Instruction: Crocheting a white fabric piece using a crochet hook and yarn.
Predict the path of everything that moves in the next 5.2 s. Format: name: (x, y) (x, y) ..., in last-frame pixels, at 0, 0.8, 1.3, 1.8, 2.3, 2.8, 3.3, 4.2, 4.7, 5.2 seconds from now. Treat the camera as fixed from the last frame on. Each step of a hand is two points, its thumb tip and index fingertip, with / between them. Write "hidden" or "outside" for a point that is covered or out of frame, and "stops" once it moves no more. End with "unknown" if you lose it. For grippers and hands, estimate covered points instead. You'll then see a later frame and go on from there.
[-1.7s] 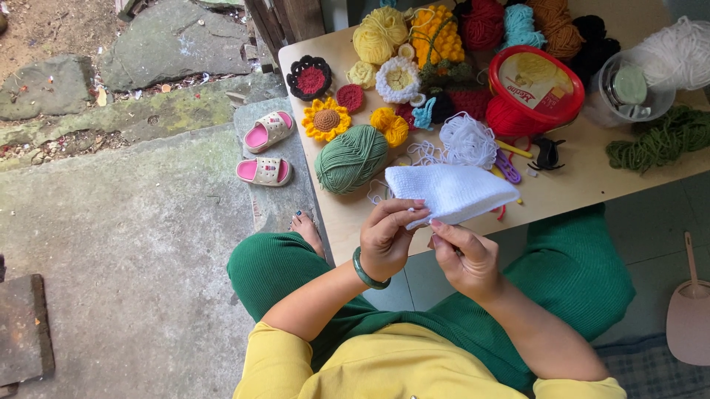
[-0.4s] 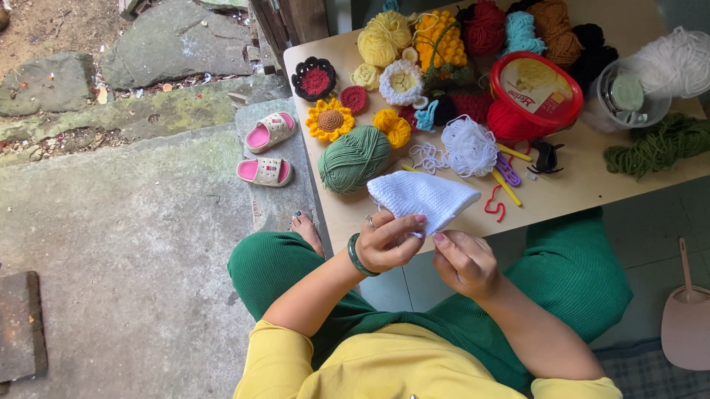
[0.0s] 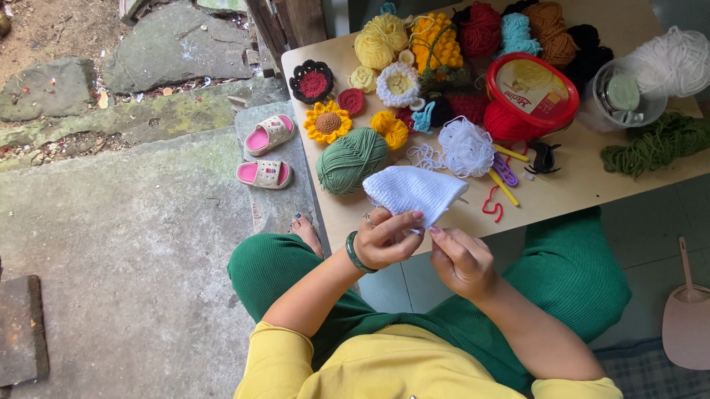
white crocheted fabric piece: (416, 193) (416, 191) (418, 192) (414, 185) stops
left hand: (417, 225)/(421, 242) (406, 213)/(423, 226) (404, 214)/(424, 225) (406, 216)/(424, 228) (410, 217)/(424, 227) (412, 218)/(425, 227) (415, 221)/(423, 230) (418, 223)/(417, 229) stops
right hand: (436, 240)/(429, 231) (437, 233)/(431, 217) (438, 235)/(429, 223) (437, 233)/(427, 222) (436, 231)/(431, 214) (436, 233)/(433, 214) (434, 234)/(431, 213) (434, 233)/(430, 218) stops

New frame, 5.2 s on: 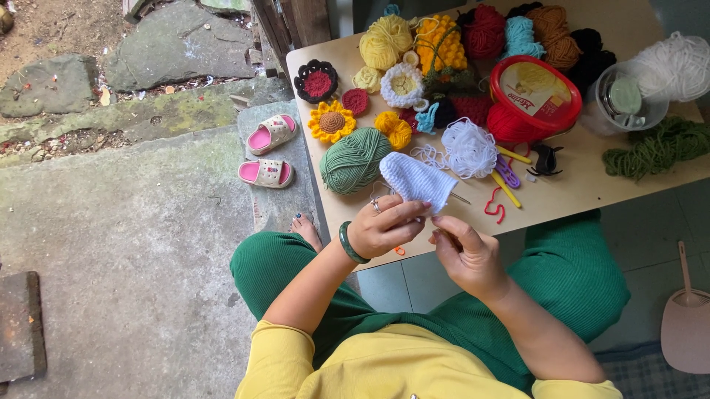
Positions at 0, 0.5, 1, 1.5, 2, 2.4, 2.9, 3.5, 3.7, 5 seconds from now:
white crocheted fabric piece: (418, 181) (419, 182) (429, 194) (463, 196) (455, 191) (457, 187) (449, 188) (445, 193) (446, 193) (453, 196)
yellow-handled crochet hook: (439, 231) (440, 229) (442, 226) (445, 222) (441, 217) (442, 212) (441, 218) (437, 226) (436, 226) (450, 227)
left hand: (421, 219)/(421, 227) (421, 219)/(424, 226) (421, 211)/(426, 219) (429, 210)/(422, 214) (425, 213)/(430, 211) (406, 197)/(423, 187) (413, 197)/(415, 181) (418, 206)/(427, 187) (419, 208)/(429, 189) (409, 213)/(427, 219)
right hand: (437, 235)/(433, 222) (440, 233)/(432, 219) (441, 234)/(457, 216) (444, 226)/(461, 213) (442, 226)/(450, 204) (442, 218)/(434, 200) (446, 222)/(439, 198) (441, 231)/(426, 200) (440, 232)/(425, 203) (451, 231)/(439, 207)

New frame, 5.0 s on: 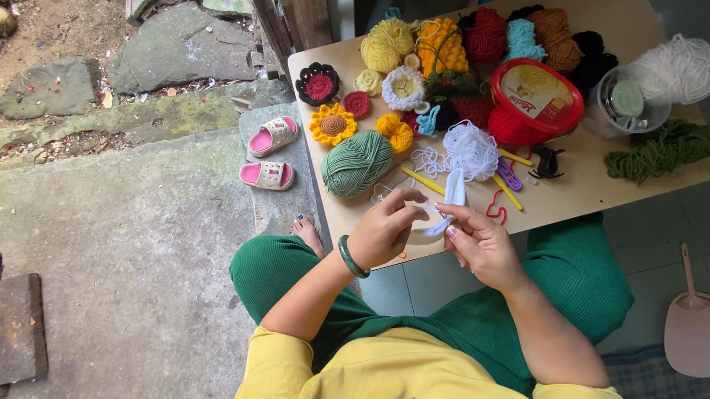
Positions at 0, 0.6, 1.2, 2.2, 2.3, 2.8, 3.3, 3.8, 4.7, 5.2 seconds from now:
white crocheted fabric piece: (454, 196) (459, 199) (450, 202) (428, 250) (428, 250) (428, 250) (427, 253) (426, 253) (428, 258) (432, 271)
left hand: (409, 214)/(427, 219) (433, 233)/(432, 211) (420, 219)/(428, 205) (412, 217)/(424, 223) (413, 217)/(425, 223) (416, 218)/(428, 225) (421, 222)/(431, 229) (417, 219)/(431, 229) (420, 225)/(424, 226) (421, 228)/(431, 233)
right hand: (452, 232)/(439, 208) (449, 233)/(440, 208) (448, 233)/(450, 212) (455, 244)/(447, 239) (457, 243)/(449, 240) (459, 247)/(450, 244) (462, 250)/(451, 249) (462, 249)/(450, 248) (452, 248)/(447, 245) (452, 248)/(446, 246)

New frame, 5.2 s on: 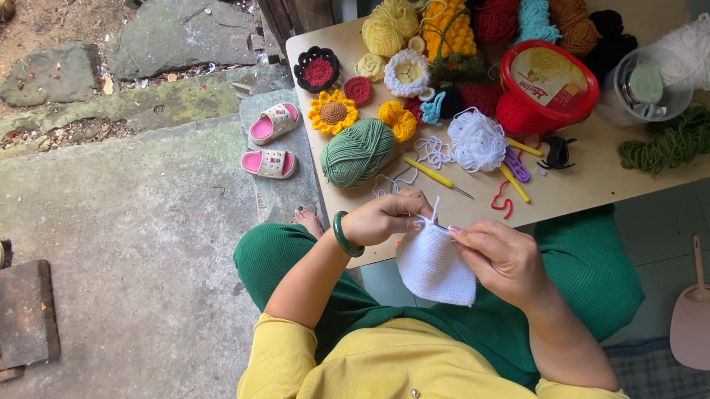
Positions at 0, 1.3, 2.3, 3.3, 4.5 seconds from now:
white crocheted fabric piece: (435, 264) (408, 253) (442, 201) (452, 191) (471, 204)
yellow-handled crochet hook: (447, 229) (448, 228) (462, 221) (465, 221) (457, 221)
left hand: (425, 220)/(434, 225) (432, 228)/(435, 220) (435, 218)/(434, 209) (438, 223)/(439, 220) (446, 221)/(452, 203)
right hand: (456, 241)/(450, 239) (459, 239)/(450, 234) (468, 225)/(450, 206) (473, 225)/(460, 203) (463, 232)/(448, 218)

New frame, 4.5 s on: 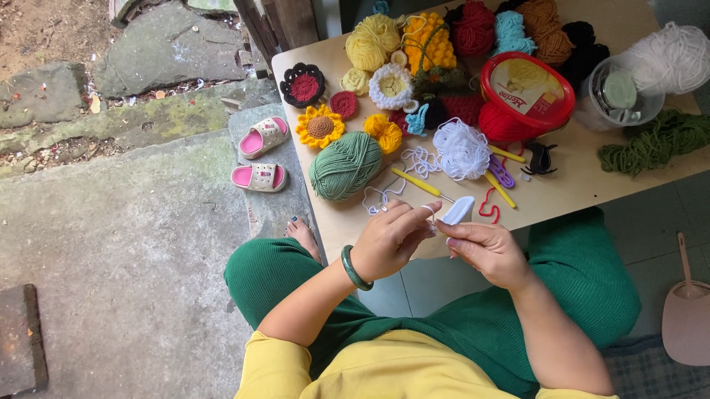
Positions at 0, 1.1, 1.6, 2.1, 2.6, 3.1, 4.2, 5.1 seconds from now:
white crocheted fabric piece: (456, 213) (419, 209) (416, 223) (398, 246) (437, 210) (440, 196) (435, 200) (435, 200)
yellow-handled crochet hook: (444, 229) (439, 222) (438, 223) (434, 229) (448, 234) (444, 226) (440, 226) (422, 225)
left hand: (433, 230)/(437, 213) (418, 222)/(411, 183) (412, 219)/(412, 187) (407, 225)/(414, 197) (423, 231)/(427, 205) (429, 222)/(428, 184) (419, 219)/(419, 181) (391, 214)/(391, 165)
right hand: (450, 240)/(436, 227) (440, 225)/(438, 219) (443, 230)/(440, 226) (439, 238)/(438, 239) (450, 238)/(439, 218) (447, 227)/(436, 210) (445, 228)/(434, 212) (424, 229)/(414, 212)

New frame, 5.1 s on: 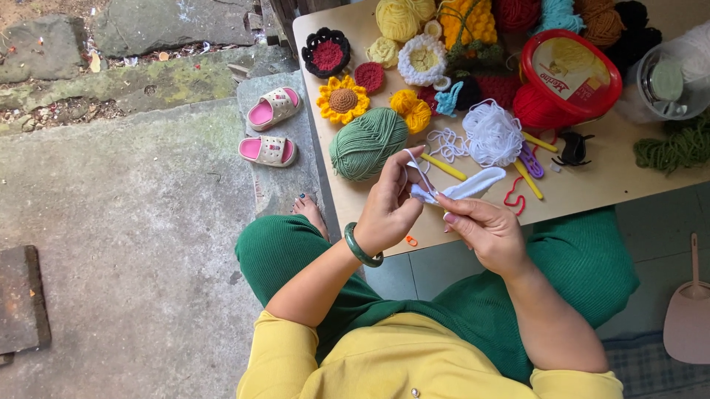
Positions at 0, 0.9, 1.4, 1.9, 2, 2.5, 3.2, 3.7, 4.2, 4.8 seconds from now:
white crocheted fabric piece: (463, 187) (454, 186) (470, 187) (437, 237) (436, 238) (435, 244) (429, 229) (457, 189) (462, 193) (454, 174)
yellow-handled crochet hook: (446, 212) (446, 208) (447, 208) (452, 212) (453, 214) (456, 228) (448, 225) hidden hidden hidden
left hand: (415, 198)/(419, 146) (426, 207)/(434, 167) (432, 203)/(443, 165) (431, 211)/(430, 151) (432, 213)/(430, 153) (430, 220)/(430, 164) (426, 225)/(433, 174) (431, 213)/(433, 186) (429, 214)/(436, 205) (430, 205)/(440, 205)
right hand: (448, 216)/(439, 198) (450, 214)/(439, 197) (451, 211)/(440, 195) (456, 217)/(444, 199) (456, 218)/(445, 200) (456, 230)/(438, 211) (464, 236)/(444, 224) (461, 227)/(441, 211) (465, 230)/(444, 215) (460, 223)/(442, 207)

